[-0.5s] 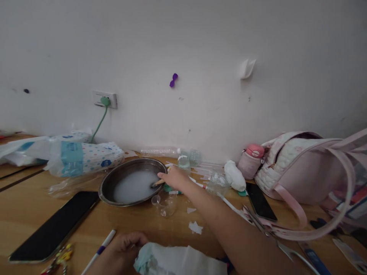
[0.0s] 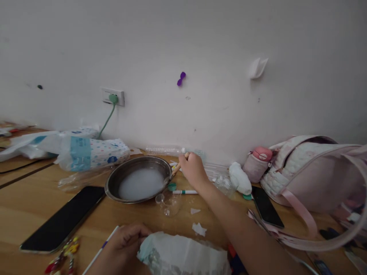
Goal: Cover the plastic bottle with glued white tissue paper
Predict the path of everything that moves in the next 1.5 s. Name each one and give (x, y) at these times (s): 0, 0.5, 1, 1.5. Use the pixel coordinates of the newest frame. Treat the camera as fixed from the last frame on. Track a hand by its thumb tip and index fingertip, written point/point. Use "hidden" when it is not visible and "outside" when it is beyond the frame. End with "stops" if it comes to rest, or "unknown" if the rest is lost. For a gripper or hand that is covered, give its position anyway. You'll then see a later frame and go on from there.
wooden-handled paintbrush: (176, 169) (187, 169) (187, 170) (207, 215)
left hand: (151, 235)/(152, 247) (151, 233)/(153, 249) (142, 239)/(149, 249) (150, 242)/(151, 256)
right hand: (178, 155)/(181, 165) (190, 155)/(192, 164) (195, 159)/(195, 167) (232, 194)/(226, 204)

